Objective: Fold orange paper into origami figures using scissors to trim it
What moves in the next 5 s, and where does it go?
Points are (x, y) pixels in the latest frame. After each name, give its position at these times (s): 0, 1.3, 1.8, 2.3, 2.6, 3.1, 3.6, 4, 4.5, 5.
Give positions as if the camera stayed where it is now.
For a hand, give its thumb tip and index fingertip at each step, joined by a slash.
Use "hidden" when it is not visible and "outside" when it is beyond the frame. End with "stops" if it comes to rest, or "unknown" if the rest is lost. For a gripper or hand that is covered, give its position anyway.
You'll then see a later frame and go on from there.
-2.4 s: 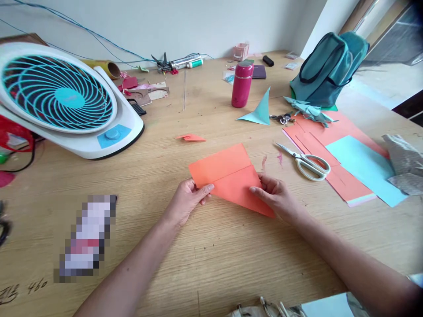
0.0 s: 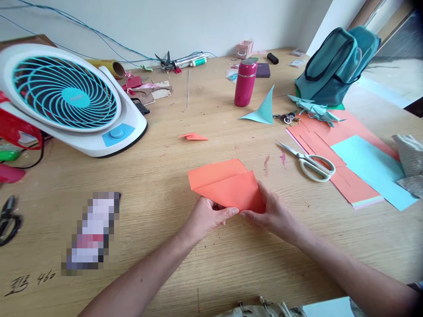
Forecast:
orange folded paper sheet: (228, 187) (231, 176) (228, 172) (221, 176) (250, 193) (253, 220) (259, 258) (245, 219) (229, 211) (231, 205)
left hand: (242, 210)/(233, 208) (205, 176)/(196, 185) (202, 175)/(191, 182) (214, 182)/(207, 195) (219, 197)/(214, 203) (211, 179)/(216, 172) (229, 220)/(239, 223) (211, 207)/(221, 207) (205, 217)/(226, 212) (219, 243)/(228, 211)
right hand: (240, 210)/(241, 181) (252, 203)/(251, 173) (264, 192)/(260, 172) (244, 208)/(239, 182) (261, 198)/(250, 191) (248, 197)/(236, 192) (256, 231)/(238, 227) (263, 183)/(255, 175) (247, 240)/(231, 215) (248, 232)/(231, 218)

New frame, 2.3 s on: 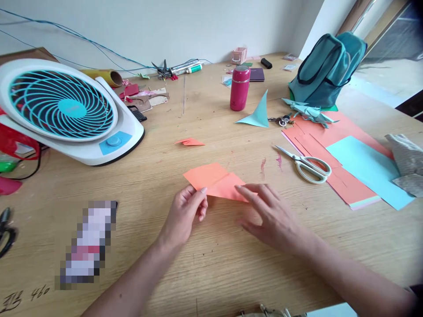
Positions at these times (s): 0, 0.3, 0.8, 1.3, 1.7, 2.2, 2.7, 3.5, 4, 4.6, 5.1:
orange folded paper sheet: (217, 181) (247, 198) (250, 226) (257, 265) (242, 224) (226, 217) (228, 210) (230, 220) (233, 211) (231, 208) (231, 206)
left hand: (210, 188)/(203, 201) (214, 204)/(209, 210) (206, 185)/(212, 177) (226, 226)/(236, 229) (208, 214)/(218, 213) (203, 224)/(223, 217) (217, 250)/(226, 217) (209, 255)/(217, 239) (212, 229)/(212, 237) (208, 216)/(202, 223) (213, 210)/(202, 219)
right hand: (241, 213)/(235, 188) (257, 203)/(246, 197) (244, 202)/(233, 197) (253, 237)/(236, 233) (259, 187)/(251, 179) (246, 246)/(229, 220) (247, 238)/(229, 224) (251, 249)/(235, 236) (248, 227)/(240, 225) (248, 218)/(243, 204) (247, 216)/(245, 216)

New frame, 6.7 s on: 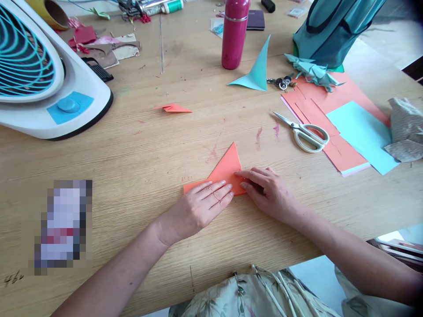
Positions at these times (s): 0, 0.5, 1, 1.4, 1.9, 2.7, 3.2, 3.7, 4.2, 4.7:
orange folded paper sheet: (228, 173) (228, 174) (228, 173) (228, 173) (232, 181) (217, 186) (221, 188) (225, 192) (228, 193) (228, 194)
left hand: (218, 205)/(233, 197) (219, 203)/(234, 197) (218, 202)/(233, 196) (219, 200)/(233, 194) (208, 190)/(224, 183) (204, 190)/(214, 179) (207, 193)/(217, 182) (211, 195)/(223, 183) stops
right hand: (244, 183)/(235, 178) (250, 189)/(246, 190) (247, 193)/(243, 194) (248, 192)/(244, 198) (246, 189)/(238, 173) (231, 178)/(232, 176) (236, 176)/(239, 177) (235, 171)/(240, 175) (235, 171)/(235, 172) (235, 172)/(237, 175)

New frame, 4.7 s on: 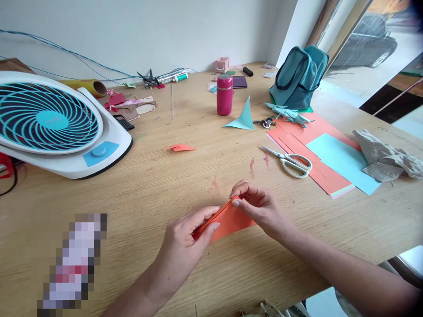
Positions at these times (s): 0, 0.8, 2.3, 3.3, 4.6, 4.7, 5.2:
orange folded paper sheet: (228, 220) (227, 222) (227, 239) (230, 224) (230, 241) (228, 242) (221, 234)
left hand: (215, 222)/(224, 213) (215, 219)/(223, 214) (216, 222)/(221, 227) (214, 219)/(218, 215) (205, 220)/(207, 232) (204, 221)/(205, 234) (196, 216)/(197, 228)
right hand: (232, 201)/(234, 202) (232, 204)/(236, 208) (225, 218)/(228, 224) (239, 199)/(240, 205) (224, 221)/(221, 224) (225, 221)/(221, 225) (236, 207)/(226, 198)

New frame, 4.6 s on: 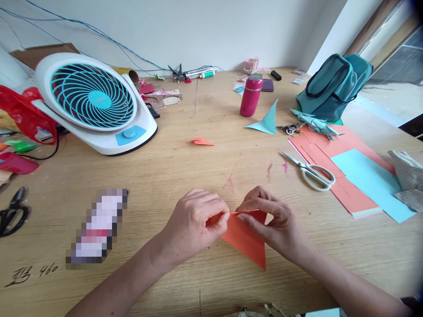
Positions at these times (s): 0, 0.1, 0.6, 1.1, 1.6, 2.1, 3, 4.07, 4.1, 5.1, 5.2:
orange folded paper sheet: (246, 235) (243, 236) (237, 226) (238, 229) (240, 225) (244, 222) (243, 220) (243, 221) (243, 221) (237, 224) (235, 223)
left hand: (222, 210)/(223, 222) (222, 211)/(222, 223) (214, 206)/(215, 216) (216, 207)/(217, 216) (216, 204)/(216, 214) (211, 200)/(210, 212) (203, 198)/(220, 194) (209, 200)/(217, 196) (209, 200)/(217, 196) (203, 197)/(216, 199) (203, 197)/(215, 199)
right hand: (241, 216)/(238, 217) (242, 216)/(237, 219) (254, 204)/(246, 194) (243, 211)/(235, 215) (248, 210)/(245, 215) (251, 206)/(251, 214) (253, 204)/(255, 212) (253, 206)/(252, 213) (253, 206)/(252, 213) (248, 207)/(253, 219) (247, 206)/(245, 214)

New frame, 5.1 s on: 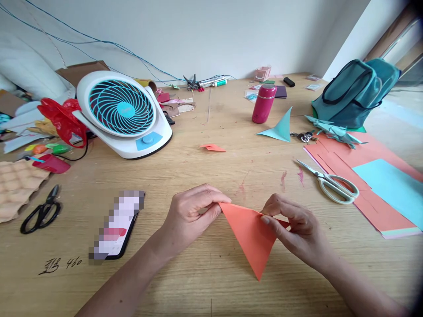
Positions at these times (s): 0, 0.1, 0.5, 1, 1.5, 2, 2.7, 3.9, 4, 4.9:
orange folded paper sheet: (252, 233) (251, 233) (242, 238) (246, 240) (246, 246) (236, 255) (222, 233) (217, 252) (220, 252) (221, 251)
left hand: (218, 203)/(231, 207) (218, 203)/(231, 206) (218, 206)/(231, 208) (228, 210)/(232, 202) (226, 206)/(231, 204) (224, 207)/(231, 213) (210, 193)/(211, 201) (226, 221)/(231, 214) (227, 230)/(232, 218) (230, 225)/(228, 203)
right hand: (263, 217)/(269, 229) (262, 215)/(260, 223) (249, 219)/(242, 221) (253, 219)/(241, 212) (252, 220)/(241, 215) (233, 216)/(228, 217) (242, 218)/(235, 225) (240, 255)/(231, 248) (241, 257)/(230, 245) (242, 257)/(231, 249)

